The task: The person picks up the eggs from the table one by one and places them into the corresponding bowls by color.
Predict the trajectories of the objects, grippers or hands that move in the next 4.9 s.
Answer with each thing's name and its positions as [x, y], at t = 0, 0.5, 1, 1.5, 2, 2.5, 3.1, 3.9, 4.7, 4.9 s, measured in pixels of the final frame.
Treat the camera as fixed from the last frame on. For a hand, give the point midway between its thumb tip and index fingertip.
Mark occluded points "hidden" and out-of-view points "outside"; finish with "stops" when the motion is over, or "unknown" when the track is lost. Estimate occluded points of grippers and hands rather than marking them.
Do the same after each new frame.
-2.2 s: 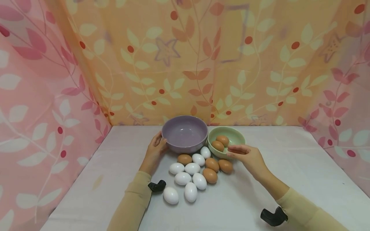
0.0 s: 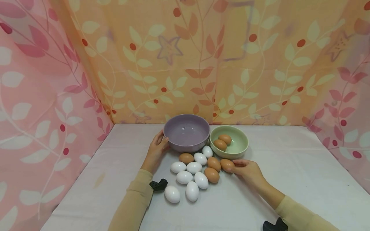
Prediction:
brown egg: [228, 166] [228, 165] [230, 166] [229, 160] [228, 150] [227, 143] [225, 138] stops
right hand: [230, 166] [229, 165] [232, 165] [231, 159] [230, 148] [229, 141] [226, 137] stops

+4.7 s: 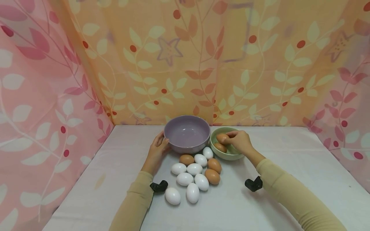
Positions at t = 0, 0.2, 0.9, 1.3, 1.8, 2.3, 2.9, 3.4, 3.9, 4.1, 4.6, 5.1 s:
brown egg: [223, 139] [224, 140] [226, 140] [228, 142] [231, 144] [231, 146] stops
right hand: [224, 137] [224, 138] [225, 140] [228, 141] [232, 144] [231, 148] [230, 145] [224, 149] [215, 162] [211, 167] [205, 178] [201, 182]

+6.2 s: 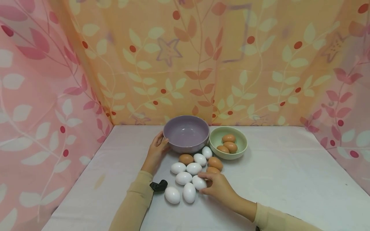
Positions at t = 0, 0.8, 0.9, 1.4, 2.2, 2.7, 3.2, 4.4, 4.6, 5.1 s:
white egg: [199, 183] [201, 179] [201, 177] [202, 166] [197, 146] [191, 137] [186, 133] [179, 136] [178, 138] [179, 140]
right hand: [198, 186] [200, 180] [201, 179] [201, 166] [195, 145] [190, 137] [185, 133] [177, 137] [177, 139] [177, 141]

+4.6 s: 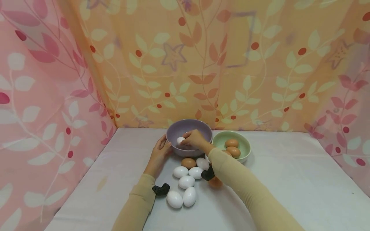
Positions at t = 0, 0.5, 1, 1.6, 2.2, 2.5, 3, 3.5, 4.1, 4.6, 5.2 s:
white egg: [182, 141] [183, 143] [184, 144] [183, 144] [193, 139] stops
right hand: [180, 142] [180, 145] [180, 145] [181, 146] [181, 139] [185, 146] [191, 159] [195, 166] [195, 179] [194, 187] [192, 191]

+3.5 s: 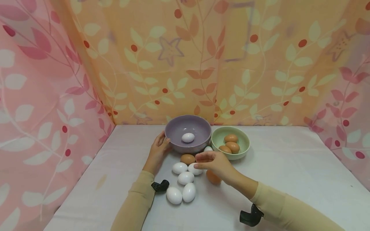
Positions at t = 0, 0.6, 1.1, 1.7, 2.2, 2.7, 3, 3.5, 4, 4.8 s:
white egg: [189, 192] [189, 192] [189, 192] [189, 192] [189, 192] [189, 192] [189, 193] [189, 194] [189, 195] [188, 168]
right hand: [194, 162] [193, 175] [193, 183] [191, 188] [190, 190] [189, 192] [189, 193] [188, 194] [189, 195] [188, 166]

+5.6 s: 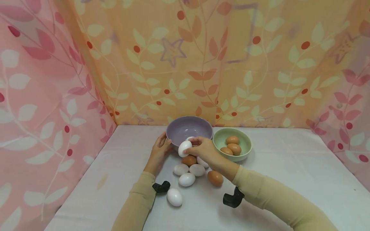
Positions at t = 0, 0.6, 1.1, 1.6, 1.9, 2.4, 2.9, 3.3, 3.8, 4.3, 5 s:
white egg: [185, 149] [186, 136] [186, 131] [186, 129] [186, 128] [187, 127] [187, 130] [187, 133] [187, 135] stops
right hand: [184, 146] [186, 134] [186, 129] [186, 127] [187, 126] [187, 125] [187, 129] [187, 132] stops

